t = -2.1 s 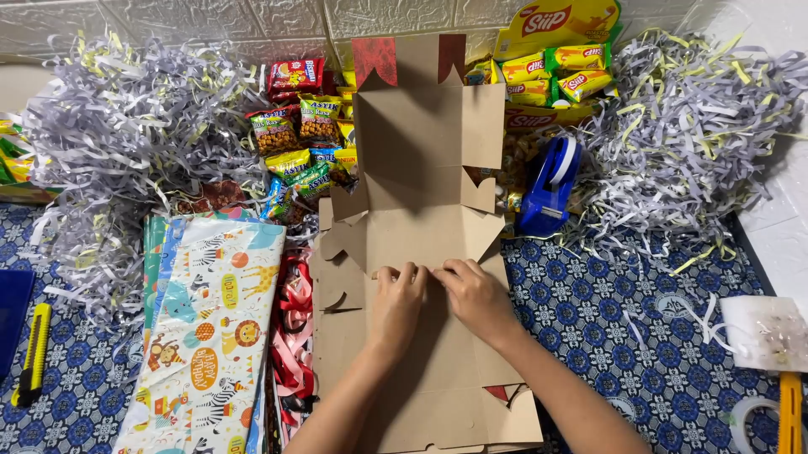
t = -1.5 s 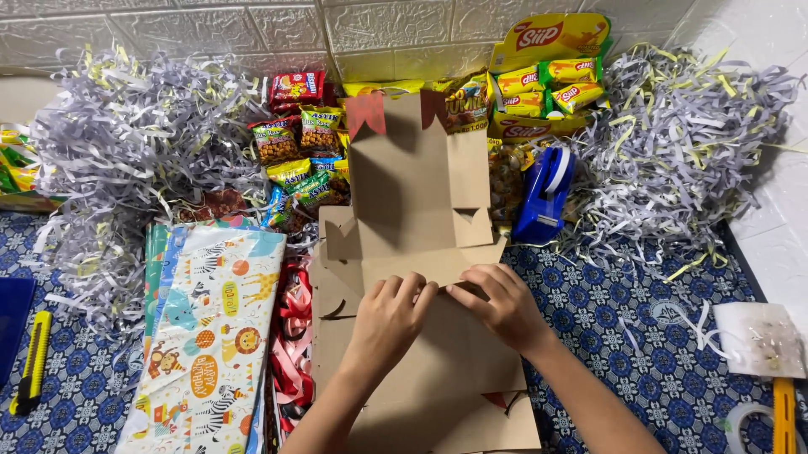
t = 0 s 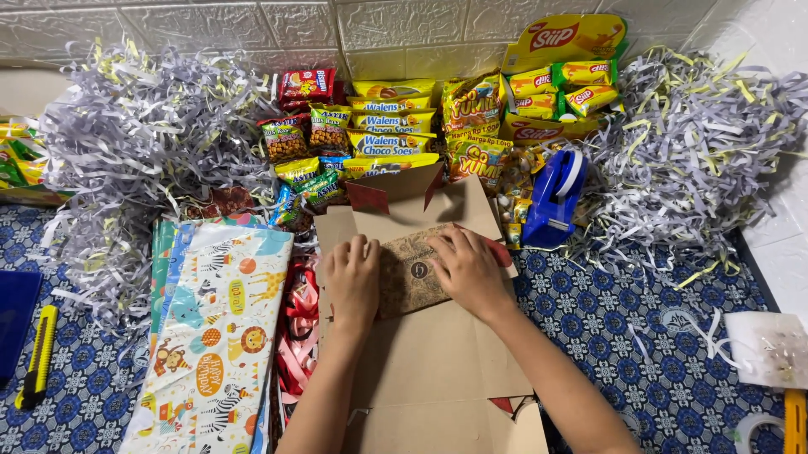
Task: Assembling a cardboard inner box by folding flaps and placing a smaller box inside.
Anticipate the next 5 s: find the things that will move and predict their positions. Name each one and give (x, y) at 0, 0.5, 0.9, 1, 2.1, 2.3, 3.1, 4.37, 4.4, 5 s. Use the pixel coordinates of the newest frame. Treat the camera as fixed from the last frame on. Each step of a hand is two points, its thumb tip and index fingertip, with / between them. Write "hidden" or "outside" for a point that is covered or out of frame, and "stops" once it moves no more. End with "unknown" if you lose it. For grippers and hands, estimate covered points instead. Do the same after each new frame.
left hand: (380, 251)/(369, 250) (430, 283)/(416, 247) (431, 282)/(409, 243) (432, 282)/(410, 243) (433, 286)/(404, 247) (430, 283)/(404, 248) (440, 304)/(416, 253) (444, 303)/(419, 254) stops
right hand: (432, 260)/(430, 242) (433, 271)/(425, 244) (433, 243)/(428, 228) (430, 237)/(430, 228) (413, 244)/(417, 236) (426, 256)/(422, 240) (439, 292)/(430, 262) (456, 297)/(426, 273) (458, 296)/(426, 272) (463, 296)/(430, 274)

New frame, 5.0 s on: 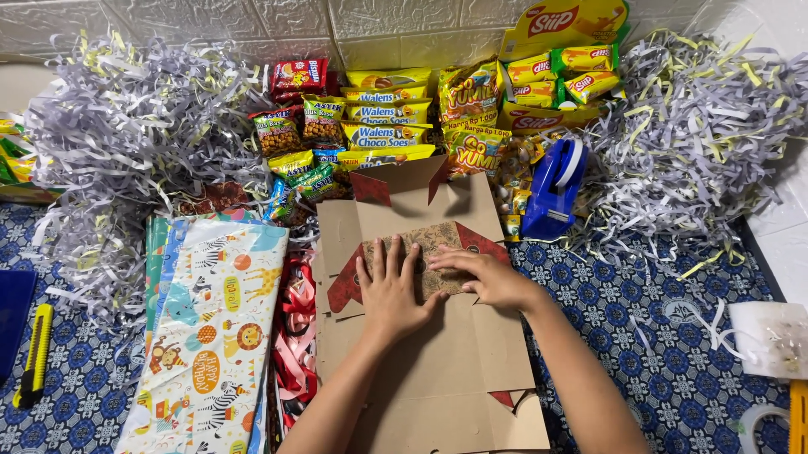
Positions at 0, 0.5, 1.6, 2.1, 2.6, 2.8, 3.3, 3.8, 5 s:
left hand: (445, 296)/(416, 245) (446, 298)/(417, 248) (433, 302)/(416, 247) (427, 300)/(416, 251) (409, 310)/(414, 256) (407, 309)/(413, 260) (396, 313)/(408, 269) (384, 314)/(407, 269) (385, 314)/(405, 266)
right hand: (461, 289)/(427, 268) (446, 304)/(432, 276) (439, 295)/(432, 279) stops

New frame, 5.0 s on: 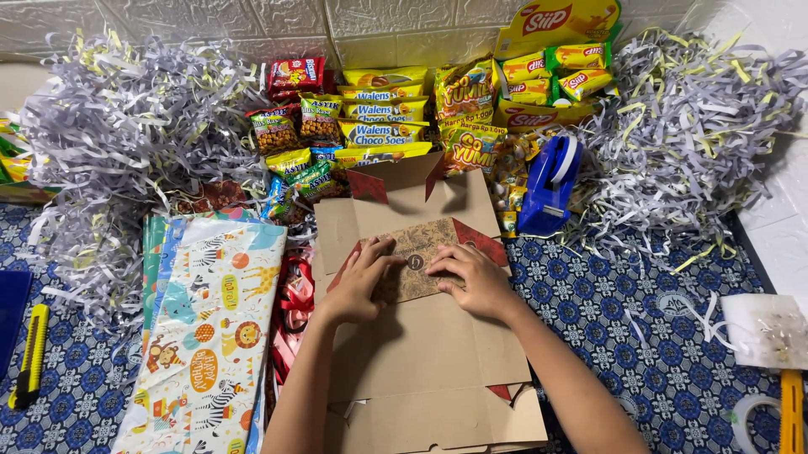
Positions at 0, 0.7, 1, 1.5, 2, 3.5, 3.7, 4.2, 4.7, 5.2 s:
left hand: (383, 310)/(403, 263) (384, 308)/(404, 263) (388, 307)/(404, 264) (390, 306)/(402, 264) (393, 307)/(403, 263) (430, 303)/(401, 264) (429, 299)/(401, 264) (439, 298)/(414, 268) stops
right hand: (436, 288)/(431, 275) (436, 286)/(431, 275) (436, 286)/(431, 275) (436, 286)/(431, 275) (436, 285)/(431, 276) (430, 290)/(432, 260) (432, 290)/(432, 260) (441, 292)/(430, 250) (459, 285)/(432, 247) (437, 288)/(423, 253)

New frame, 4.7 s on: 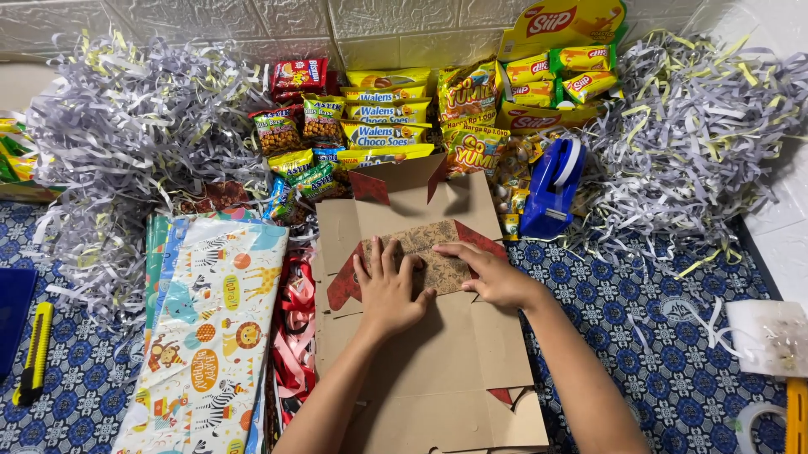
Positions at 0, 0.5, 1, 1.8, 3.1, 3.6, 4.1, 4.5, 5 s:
brown cardboard box with red tabs: (412, 235) (412, 236) (411, 237) (411, 235) (411, 237) (412, 245) (422, 292) (421, 294) (419, 299)
left hand: (437, 290)/(417, 268) (435, 296)/(416, 267) (432, 298)/(417, 265) (413, 308)/(413, 266) (387, 310)/(380, 234) (382, 301)/(396, 261) (405, 290)/(390, 263) (376, 202)/(349, 164) (371, 202)/(370, 189)
right hand: (460, 287)/(433, 250) (438, 291)/(424, 255) (429, 293)/(425, 260) (426, 295)/(426, 265) (445, 270)/(449, 219) (483, 280)/(470, 265) (504, 353)/(484, 357) (506, 362)/(472, 349) (504, 329)/(508, 281)

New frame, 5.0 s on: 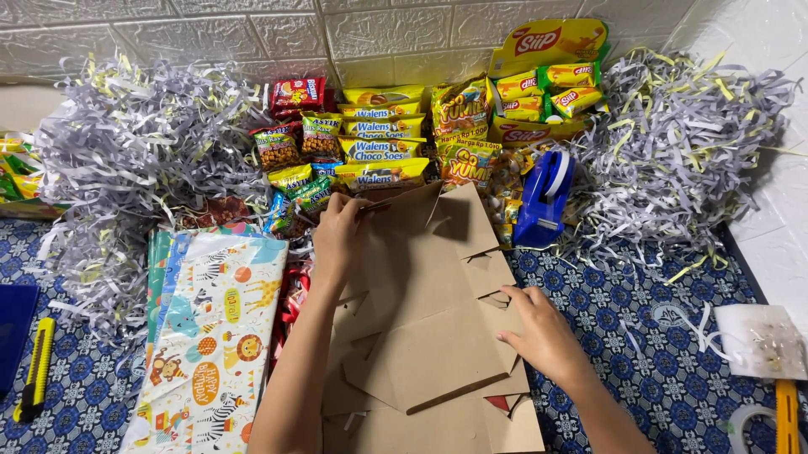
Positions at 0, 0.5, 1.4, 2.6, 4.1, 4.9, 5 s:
brown cardboard box with red tabs: (417, 308) (450, 300) (408, 264) (397, 262) (389, 255) stops
left hand: (368, 214)/(367, 202) (344, 264)/(342, 220) (416, 343)/(425, 346) (446, 365)/(460, 361) (446, 327)/(428, 312) (473, 379)/(427, 340) (446, 366)/(427, 349)
right hand: (500, 336)/(503, 289) (514, 255)/(520, 242) (357, 221)/(342, 213) (467, 273)/(464, 269) (460, 273)/(442, 278) (466, 276)/(438, 280) (467, 277)/(437, 279)

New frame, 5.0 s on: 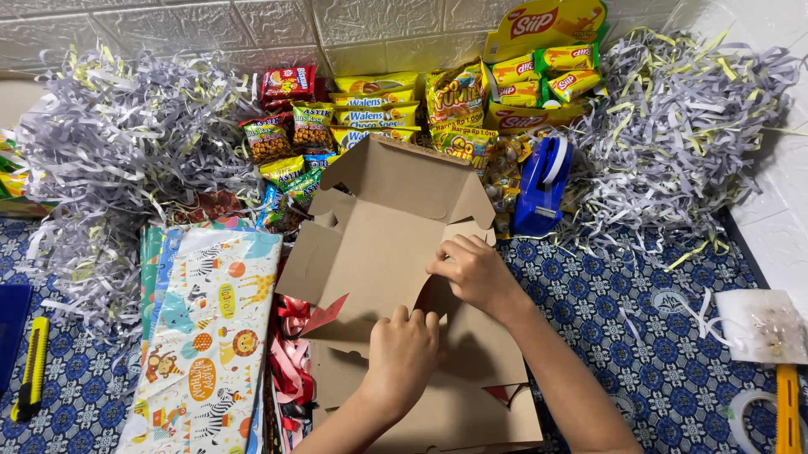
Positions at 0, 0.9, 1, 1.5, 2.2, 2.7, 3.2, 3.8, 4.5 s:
left hand: (443, 358)/(424, 341) (405, 301)/(408, 296) (404, 299)/(407, 293) (394, 300)/(404, 277) (396, 304)/(407, 284) (399, 302)/(407, 287) (399, 312)/(401, 301) (420, 308)/(413, 299) (431, 322)/(408, 290)
right hand: (463, 268)/(433, 270) (437, 273)/(438, 269) (436, 287)/(432, 276) (435, 288)/(430, 273) (428, 289)/(431, 280) (427, 290)/(431, 285) (427, 289)/(437, 288) (428, 290)/(438, 289) (437, 268)/(428, 256)

